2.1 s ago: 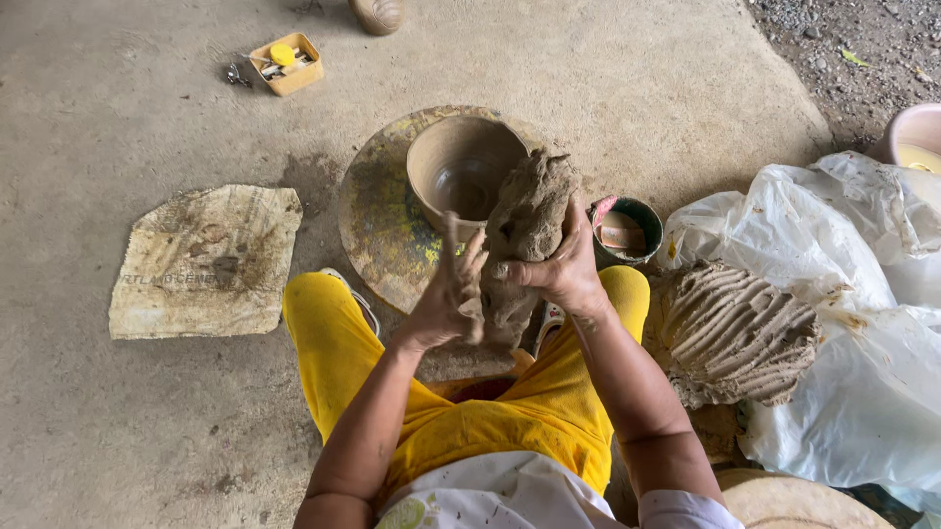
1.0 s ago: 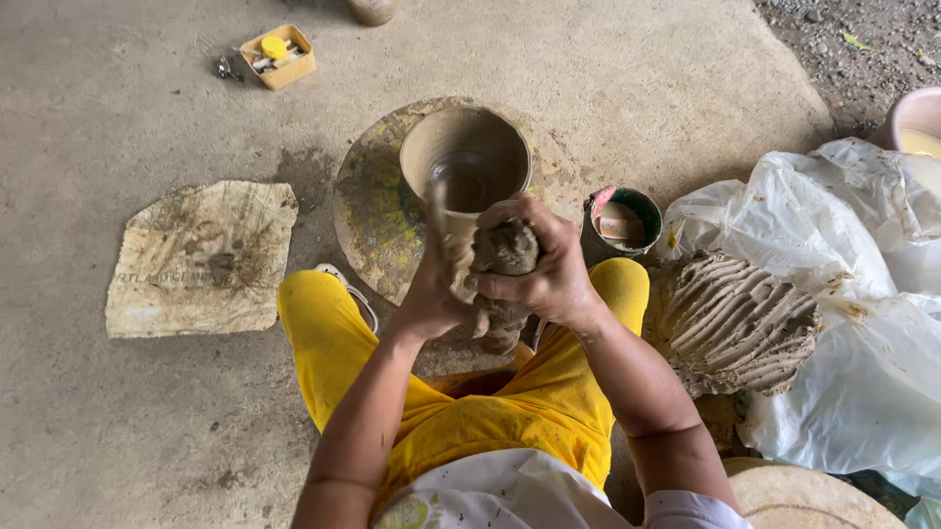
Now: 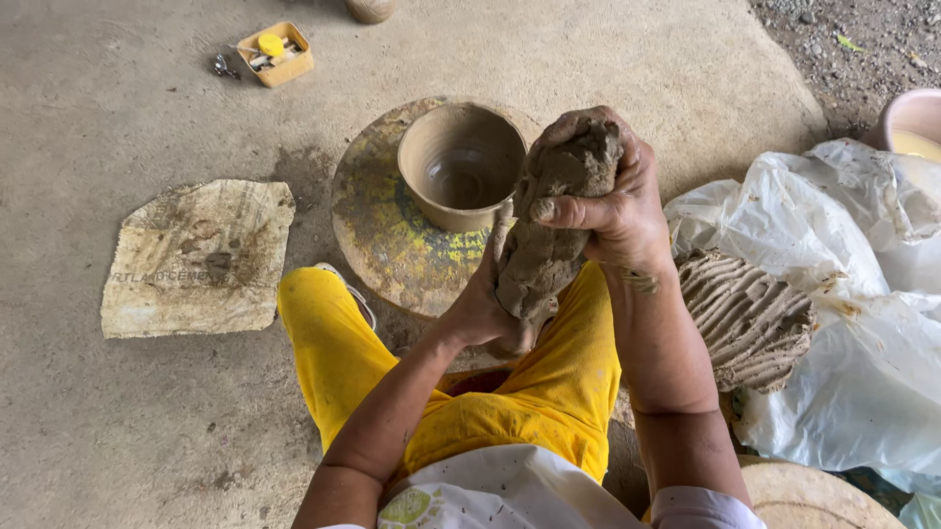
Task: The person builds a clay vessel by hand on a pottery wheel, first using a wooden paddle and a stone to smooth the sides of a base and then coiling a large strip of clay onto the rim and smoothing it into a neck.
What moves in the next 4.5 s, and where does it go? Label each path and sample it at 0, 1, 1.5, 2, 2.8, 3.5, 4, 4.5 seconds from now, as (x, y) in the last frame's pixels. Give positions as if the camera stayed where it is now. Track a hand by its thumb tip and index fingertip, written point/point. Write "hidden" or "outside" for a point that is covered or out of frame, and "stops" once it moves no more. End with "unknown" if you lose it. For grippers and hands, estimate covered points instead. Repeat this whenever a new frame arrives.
thick clay coil: (551, 228) (525, 234) (513, 243) (523, 226) (546, 204) (564, 178) (560, 192) (638, 191)
left hand: (526, 341)/(509, 213) (518, 319)/(441, 213) (503, 313)/(498, 170) (513, 333)/(501, 201) (517, 333)/(514, 251) (531, 284)/(521, 228) (488, 268)/(482, 209) (491, 255)/(487, 204)
right hand: (536, 213)/(557, 141) (500, 206)/(525, 143) (500, 241)/(510, 183) (516, 214)/(529, 148) (557, 142)/(586, 87) (555, 139)/(607, 63) (555, 175)/(607, 119) (724, 136)/(760, 96)

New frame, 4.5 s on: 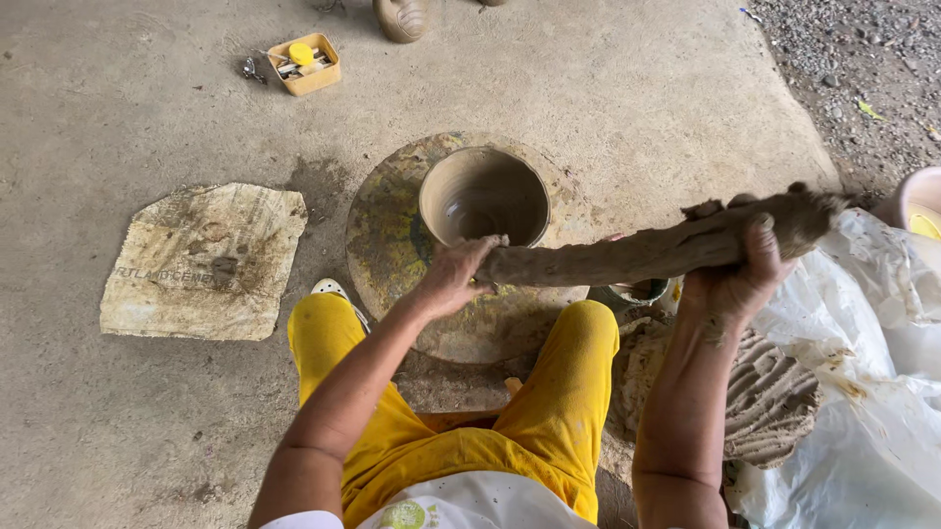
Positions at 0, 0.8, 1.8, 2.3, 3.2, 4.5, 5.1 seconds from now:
thick clay coil: (654, 253) (597, 254) (600, 238) (597, 225) (600, 200) (583, 230) (576, 233)
left hand: (496, 294)/(497, 241) (463, 273)/(457, 258) (469, 289)/(500, 219) (474, 279)/(501, 227) (492, 262)/(513, 208) (381, 249)/(339, 240) (478, 288)/(504, 227)
right hand: (752, 219)/(791, 179) (686, 230)/(695, 208) (669, 198)/(676, 181) (659, 174)/(660, 167) (648, 155)/(652, 149) (647, 182)/(663, 175) (625, 196)/(640, 184)

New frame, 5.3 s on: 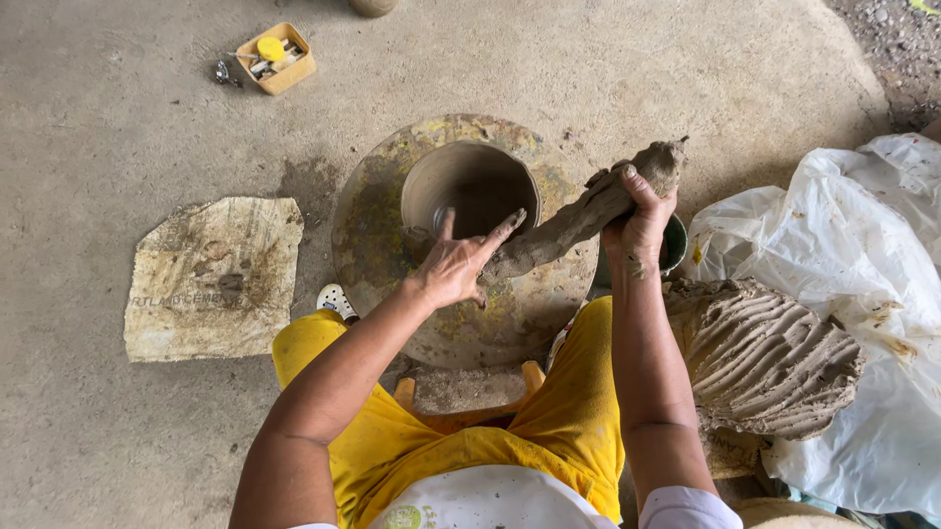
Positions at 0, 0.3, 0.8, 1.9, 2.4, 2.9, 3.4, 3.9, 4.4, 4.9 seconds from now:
thick clay coil: (579, 220) (575, 220) (573, 215) (564, 201) (543, 227) (544, 242) (537, 246) (530, 244) (539, 232) (541, 225)
left hand: (485, 299)/(506, 217) (488, 289)/(503, 214) (488, 276)/(508, 216) (515, 253)/(506, 191) (395, 297)/(362, 292) (489, 295)/(495, 208) (478, 283)/(503, 219) (471, 283)/(504, 220) (494, 281)/(508, 206) (512, 284)/(504, 198)
right hand: (629, 173)/(647, 157) (629, 168)/(644, 161) (625, 165)/(640, 155) (649, 135)/(637, 109) (635, 129)/(648, 109) (615, 183)/(634, 169) (598, 191)/(614, 184) (591, 189)/(607, 182) (589, 173)/(605, 169) (582, 161)/(597, 153)

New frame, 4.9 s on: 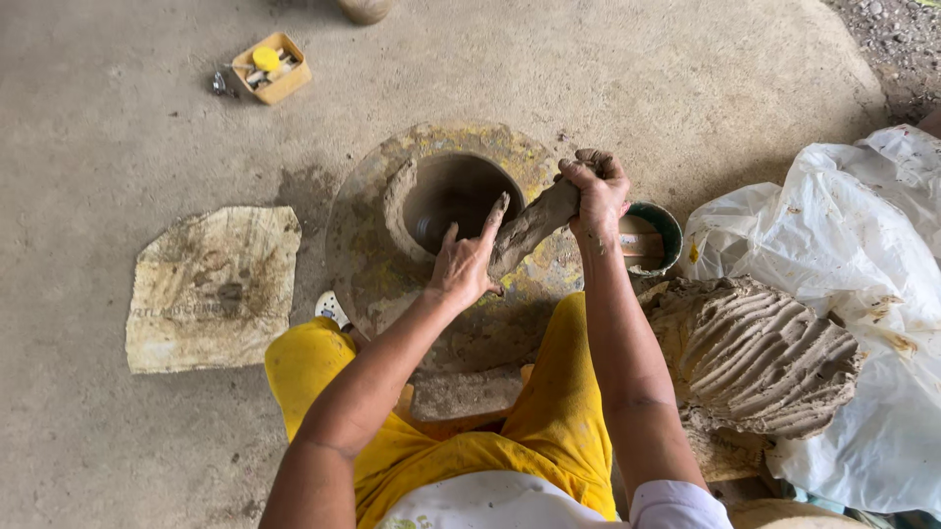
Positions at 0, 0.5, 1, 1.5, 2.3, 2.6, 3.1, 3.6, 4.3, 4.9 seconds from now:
thick clay coil: (529, 228) (531, 223) (532, 220) (499, 264) (513, 257) (513, 257) (512, 254) (517, 246) (524, 226) (517, 224)
left hand: (504, 288)/(491, 202) (510, 264)/(495, 192) (522, 262)/(500, 191) (421, 295)/(389, 278) (493, 297)/(497, 211) (482, 286)/(493, 219) (484, 289)/(494, 219) (483, 267)/(499, 207) (503, 264)/(502, 201) (498, 260)/(496, 195)
right hand: (567, 162)/(582, 154) (564, 155)/(576, 145) (557, 149)/(569, 138) (566, 152)/(578, 147) (554, 207)/(566, 199) (548, 211)/(558, 205) (545, 205)/(555, 204) (545, 196)/(553, 197) (563, 196)/(584, 189) (554, 232)/(579, 227)

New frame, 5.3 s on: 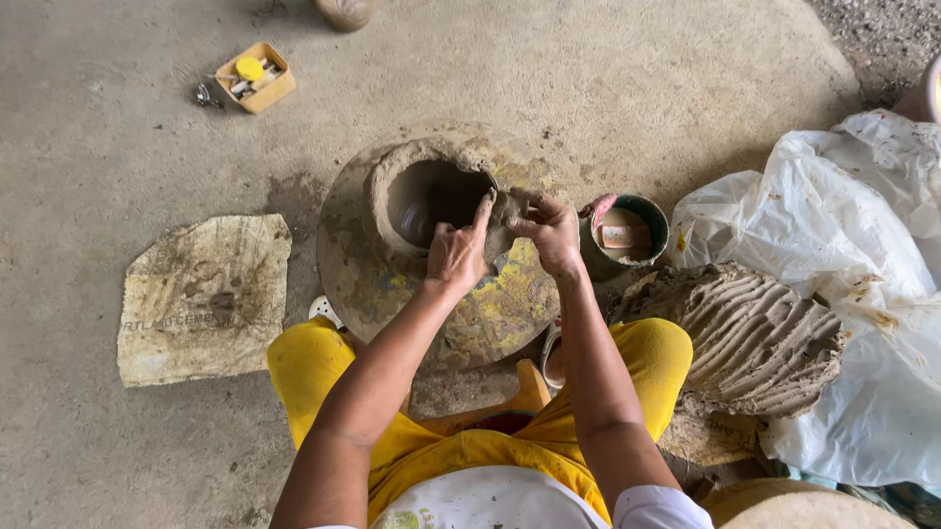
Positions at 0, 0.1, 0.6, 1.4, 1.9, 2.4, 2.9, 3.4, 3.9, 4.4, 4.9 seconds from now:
thick clay coil: (501, 220) (499, 222) (499, 226) (496, 215) (497, 210) (497, 208) (496, 210) (491, 202) (495, 200) (493, 197) (487, 191)
left hand: (471, 253)/(480, 193) (472, 253)/(480, 192) (478, 265)/(478, 195) (495, 281)/(481, 187) (480, 262)/(480, 193) (468, 248)/(481, 194) (479, 267)/(478, 197) (486, 271)/(479, 187) (493, 287)/(492, 197) (508, 268)/(490, 181) (516, 227)/(490, 161)
right hand: (510, 224)/(515, 191) (510, 222)/(513, 189) (527, 225)/(552, 205) (526, 254)/(562, 243) (535, 231)/(569, 214) (524, 258)/(561, 242) (554, 227)/(591, 214) (537, 248)/(571, 236) (531, 259)/(567, 248) (525, 264)/(564, 251) (528, 242)/(569, 221)

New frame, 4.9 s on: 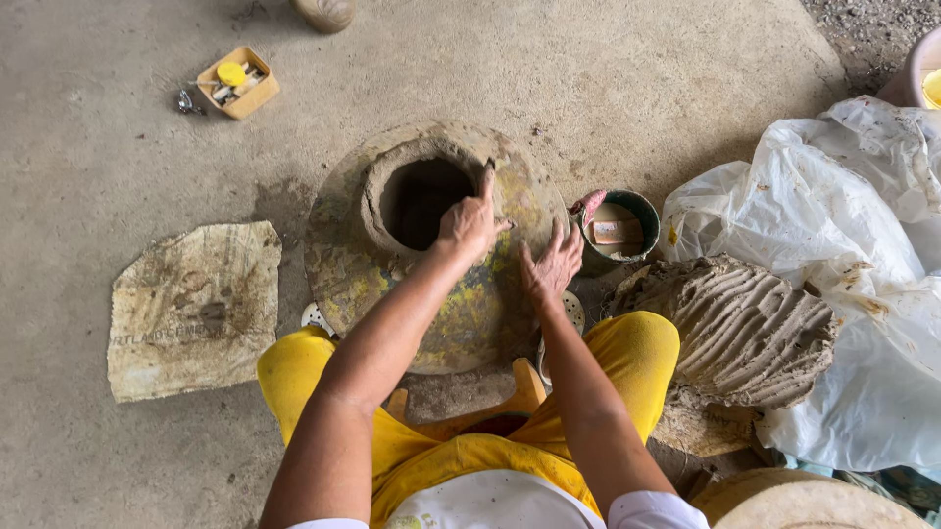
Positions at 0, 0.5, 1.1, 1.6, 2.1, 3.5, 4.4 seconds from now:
thick clay coil: (479, 191) (482, 210) (484, 200) (480, 229) (482, 216) (493, 217) (492, 228)
left hand: (509, 227)/(482, 161) (455, 257)/(445, 237) (496, 217)/(470, 212) (436, 288)/(427, 243) (475, 264)/(446, 258) (489, 245)/(465, 247) (445, 289)/(436, 250)
right hand: (522, 241)/(563, 219) (497, 237)/(497, 227) (442, 328)/(451, 318) (514, 239)/(512, 216) (490, 273)/(498, 257) (462, 296)/(483, 280) (518, 231)/(519, 215)

